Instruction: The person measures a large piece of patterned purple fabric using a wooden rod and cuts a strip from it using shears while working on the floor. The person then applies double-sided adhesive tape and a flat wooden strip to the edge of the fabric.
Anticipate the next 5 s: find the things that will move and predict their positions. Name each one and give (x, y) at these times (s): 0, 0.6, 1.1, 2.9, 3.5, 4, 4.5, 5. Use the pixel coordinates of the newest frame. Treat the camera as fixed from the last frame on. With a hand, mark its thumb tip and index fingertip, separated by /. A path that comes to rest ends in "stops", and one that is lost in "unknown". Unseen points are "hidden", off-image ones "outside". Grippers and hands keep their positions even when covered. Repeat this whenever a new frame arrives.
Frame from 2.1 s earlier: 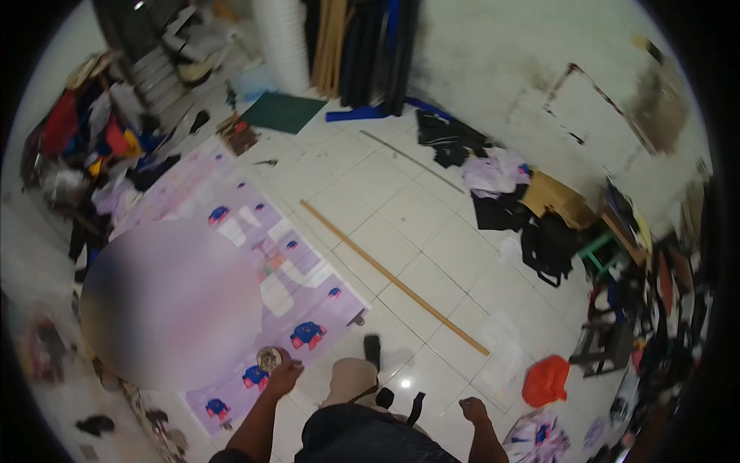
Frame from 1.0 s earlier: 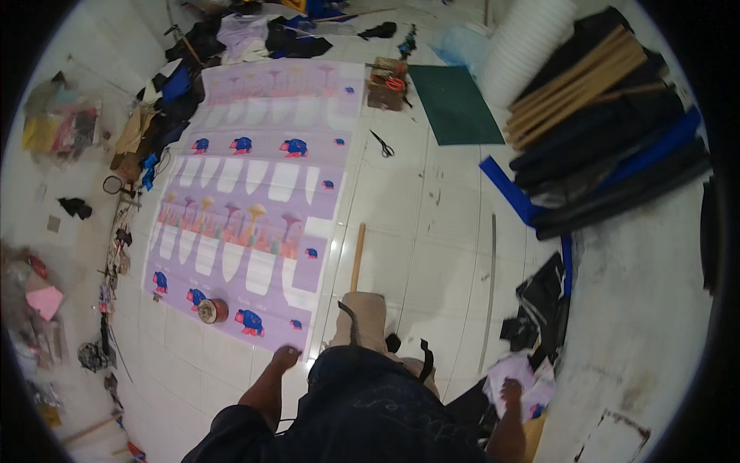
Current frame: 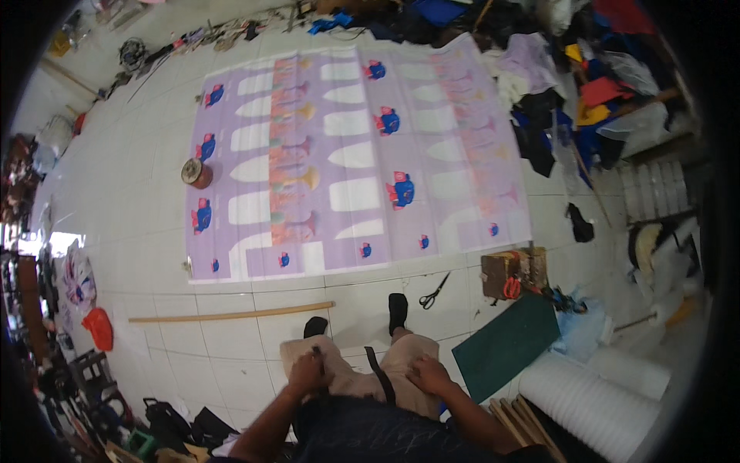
long wooden rod: (225, 316) (225, 316) (225, 316) (252, 294) (279, 254) (299, 235) (356, 207) (299, 221)
left hand: (329, 372)/(324, 360) (365, 369)/(366, 363) (276, 302)/(271, 290) (253, 278)/(242, 281) (263, 270)/(249, 269) (272, 273)/(258, 271) (253, 275)/(242, 282) (258, 277)/(244, 282)
right hand: (409, 371)/(416, 361) (403, 309)/(399, 307) (433, 265)/(428, 251) (341, 270)/(335, 252) (325, 284)/(326, 271) (345, 277)/(346, 265) (386, 265)/(392, 255) (346, 245)/(346, 233)

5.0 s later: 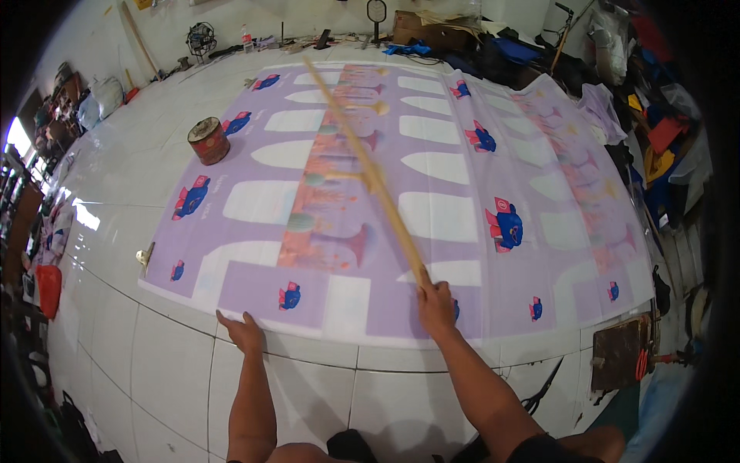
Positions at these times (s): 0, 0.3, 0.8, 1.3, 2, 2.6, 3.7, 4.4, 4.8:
long wooden rod: (368, 164) (331, 172) (464, 186) (448, 215) (173, 198) (189, 212) (375, 216) (466, 221) (363, 255)
left hand: (244, 313)/(219, 311) (244, 320)/(226, 312) (237, 318)/(222, 312) (230, 323)/(219, 319) (180, 339)/(169, 337) (169, 319)/(157, 312) (338, 395)/(318, 377) (283, 335)/(265, 319) (298, 364)/(291, 353)
right hand: (417, 292)/(421, 270) (383, 256)/(383, 236) (483, 287)/(490, 267) (442, 305)/(460, 283) (315, 331)/(315, 301) (399, 356)/(398, 334) (351, 345)/(367, 319) (461, 332)/(479, 317) (378, 370)/(396, 342)

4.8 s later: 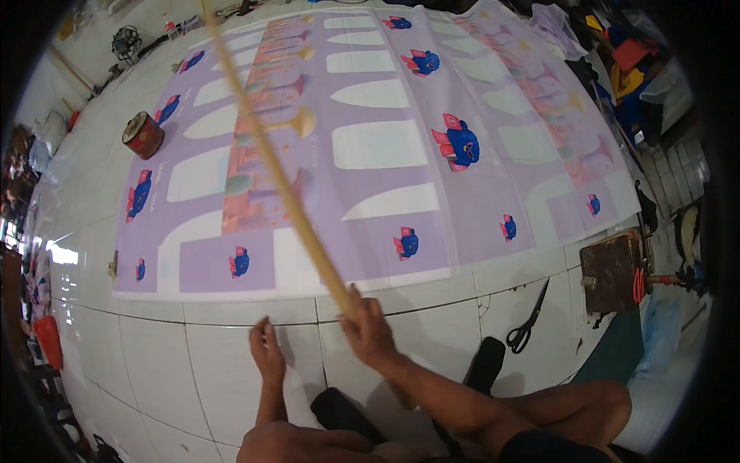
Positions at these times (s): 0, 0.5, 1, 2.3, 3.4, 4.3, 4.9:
long wooden rod: (289, 197) (309, 161) (465, 167) (178, 403) (178, 391) stops
left hand: (271, 325)/(264, 315) (272, 299)/(253, 284) (270, 303)/(254, 291) (196, 396)/(190, 407) (264, 288)/(240, 263) (267, 234)/(252, 209) (300, 199)/(278, 181)
right hand: (346, 317)/(358, 284) (376, 281)/(378, 254) (461, 229)/(473, 205) (483, 154)/(484, 142) (440, 145)/(449, 129) (446, 177)/(455, 157) (450, 195)/(460, 171)

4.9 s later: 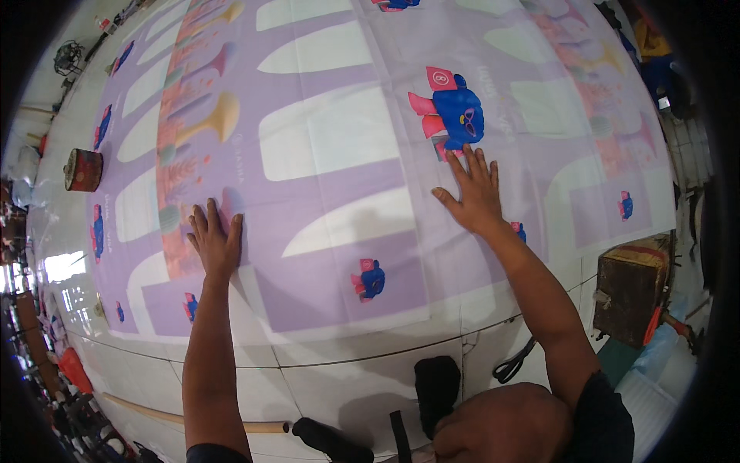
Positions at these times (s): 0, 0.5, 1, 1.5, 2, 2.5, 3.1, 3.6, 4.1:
long wooden rod: (178, 420) (178, 420) (178, 420) (178, 420) (178, 420) (178, 420) (178, 420) (161, 427) (143, 262)
left hand: (239, 219)/(210, 200) (327, 290)/(294, 262) (361, 294)/(330, 266) (379, 299)/(350, 272) (381, 301)/(349, 274) (376, 300)/(342, 274) (226, 381)/(212, 389) (217, 409)/(222, 415) (440, 315)/(390, 287)
right hand: (436, 191)/(452, 152) (471, 176)/(488, 146) (360, 94)/(364, 63) (322, 92)/(332, 64) (398, 89)/(411, 63) (431, 153)/(442, 120) (481, 159)/(494, 144) (413, 215)/(418, 192) (230, 266)/(218, 180)

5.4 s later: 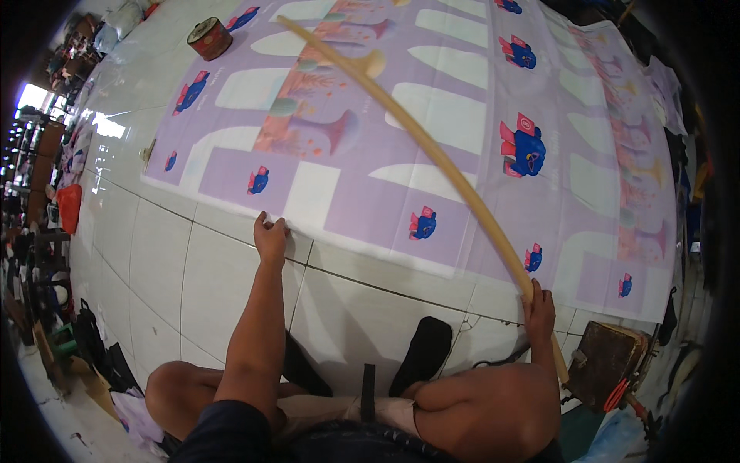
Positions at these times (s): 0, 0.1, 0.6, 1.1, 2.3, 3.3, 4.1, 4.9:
long wooden rod: (439, 159) (456, 146) (481, 104) (464, 79) (410, 64) (511, 142) (550, 141) (293, 308)
left hand: (283, 219)/(265, 212) (280, 219)/(263, 212) (313, 217)/(290, 198) (311, 225)/(290, 206) (314, 233)/(293, 216) (276, 223)/(261, 226) (273, 214)/(259, 214) (198, 254)/(187, 249)
right hand: (525, 298)/(536, 280) (526, 286)/(538, 270) (524, 242)/(535, 226) (497, 133)/(502, 117) (486, 156)/(487, 135) (529, 265)/(542, 247) (521, 254)/(539, 240) (345, 327)/(339, 300)

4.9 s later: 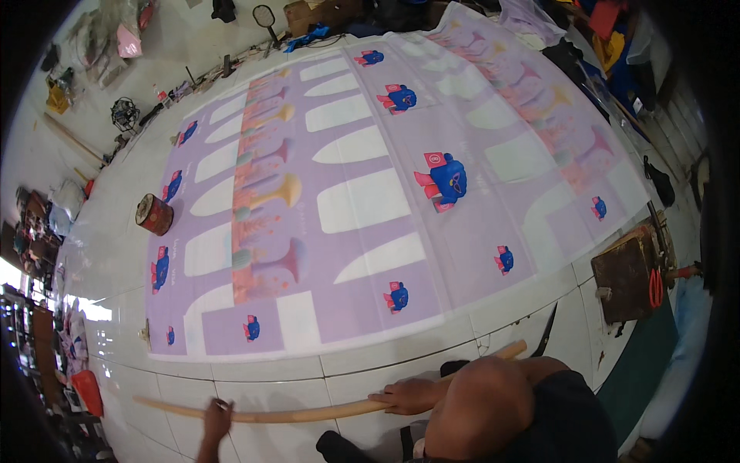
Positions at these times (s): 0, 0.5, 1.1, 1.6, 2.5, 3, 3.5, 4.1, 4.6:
long wooden rod: (324, 413) (315, 413) (249, 416) (246, 416) (235, 418) (229, 418) stops
black shears: hidden hidden hidden hidden hidden (548, 335) (540, 352) (493, 369) (465, 349)
left hand: (230, 406)/(218, 405) (265, 417)/(240, 415) (244, 408)/(228, 411) (229, 409)/(215, 413) (233, 411)/(220, 406) (267, 374)/(263, 360) (427, 334)/(424, 313) (432, 327)/(434, 317) (436, 328)/(436, 313)
right hand: (383, 409)/(365, 392) (418, 394)/(410, 370) (429, 375)/(423, 354) (442, 396)/(438, 379) (441, 389)/(442, 381) (505, 344)/(514, 338) (526, 374)/(537, 373) (487, 393)/(491, 386) (464, 382)/(468, 387)

